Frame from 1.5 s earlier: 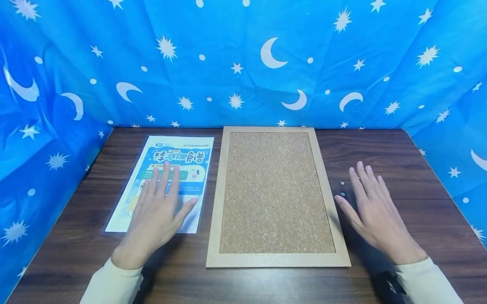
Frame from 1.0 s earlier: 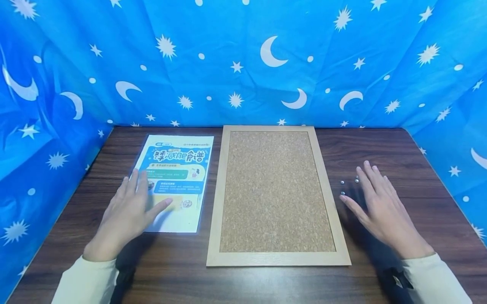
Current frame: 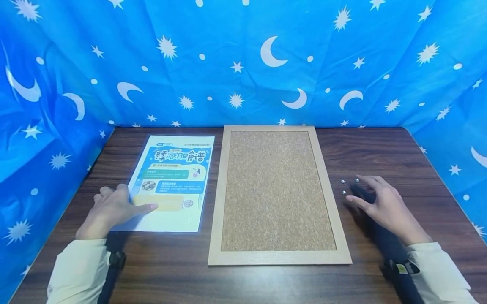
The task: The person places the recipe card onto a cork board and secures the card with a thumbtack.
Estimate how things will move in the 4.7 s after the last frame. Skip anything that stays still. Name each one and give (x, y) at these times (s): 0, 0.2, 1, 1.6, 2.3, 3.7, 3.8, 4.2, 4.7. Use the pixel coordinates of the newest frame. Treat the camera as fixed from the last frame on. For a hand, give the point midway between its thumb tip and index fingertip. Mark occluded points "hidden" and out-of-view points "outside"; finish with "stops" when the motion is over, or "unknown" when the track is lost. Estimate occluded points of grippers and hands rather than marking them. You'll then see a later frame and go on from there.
laminated recipe card: (167, 180) (167, 180) (171, 179) (165, 168) (185, 152) (269, 179) (270, 180) (273, 184) (273, 184)
silver thumbtack: (344, 193) (344, 193) (344, 193) (344, 193) (344, 193) (341, 185) (339, 183) (328, 174) (310, 170)
left hand: (132, 198) (128, 199) (120, 193) (115, 180) (135, 171) (221, 188) (222, 189) (226, 196) (224, 197)
right hand: (338, 185) (338, 184) (338, 184) (338, 182) (337, 188) (330, 186) (328, 184) (316, 174) (300, 168)

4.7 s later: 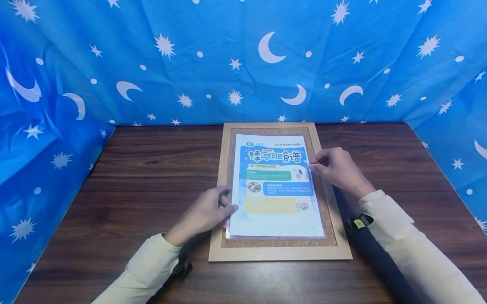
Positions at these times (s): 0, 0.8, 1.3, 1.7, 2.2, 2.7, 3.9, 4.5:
silver thumbtack: (310, 166) (272, 161) (248, 156) (242, 149) (242, 146) stops
right hand: (299, 165) (262, 162) (238, 156) (232, 148) (232, 143) stops

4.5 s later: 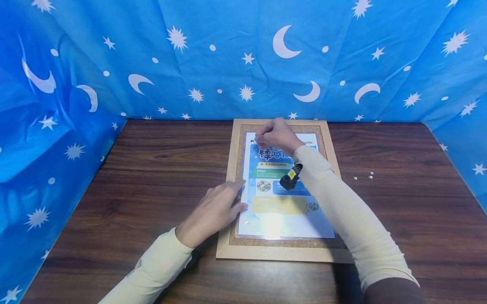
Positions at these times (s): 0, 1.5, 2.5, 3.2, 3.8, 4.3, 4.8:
silver thumbtack: (371, 173) (371, 173) (372, 164) (344, 156) (321, 151) (318, 145) (313, 141)
left hand: (236, 192) (246, 203) unknown
right hand: (246, 139) (357, 169) (359, 161) (332, 154) (312, 149) (306, 144) (302, 141)

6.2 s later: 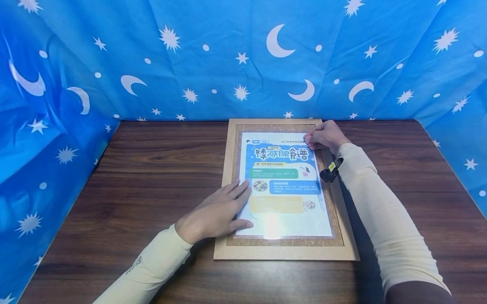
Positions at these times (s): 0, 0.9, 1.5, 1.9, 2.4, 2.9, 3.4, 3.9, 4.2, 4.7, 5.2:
silver thumbtack: (365, 175) (365, 175) (365, 175) (365, 175) (365, 175) (365, 175) (364, 174) (341, 167) (318, 169) (286, 190) (267, 204)
right hand: (294, 138) (295, 138) (296, 138) (309, 141) (333, 154) (351, 170) (351, 172) (329, 167) (308, 170) (276, 189) (260, 205)

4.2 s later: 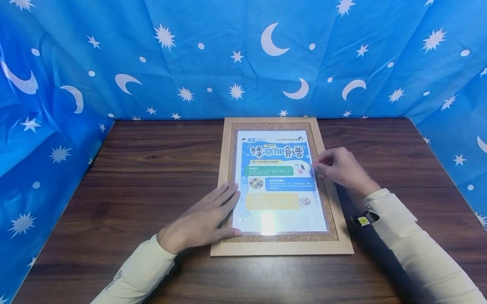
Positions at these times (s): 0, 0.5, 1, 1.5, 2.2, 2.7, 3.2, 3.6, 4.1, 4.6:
silver thumbtack: (313, 166) (281, 187) (262, 201) (252, 210) (243, 218) stops
right hand: (302, 167) (271, 187) (256, 202) (245, 210) (233, 217) (233, 217) (234, 217) (234, 217) (237, 216) (266, 198)

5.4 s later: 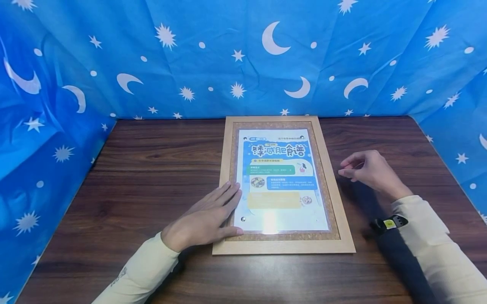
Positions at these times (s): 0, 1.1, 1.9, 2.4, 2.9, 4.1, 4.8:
silver thumbtack: hidden (346, 170) (340, 169) (332, 180) (323, 194) (313, 215) (315, 218)
right hand: (329, 170) (334, 168) (329, 168) (322, 179) (314, 191) (304, 212) (304, 219)

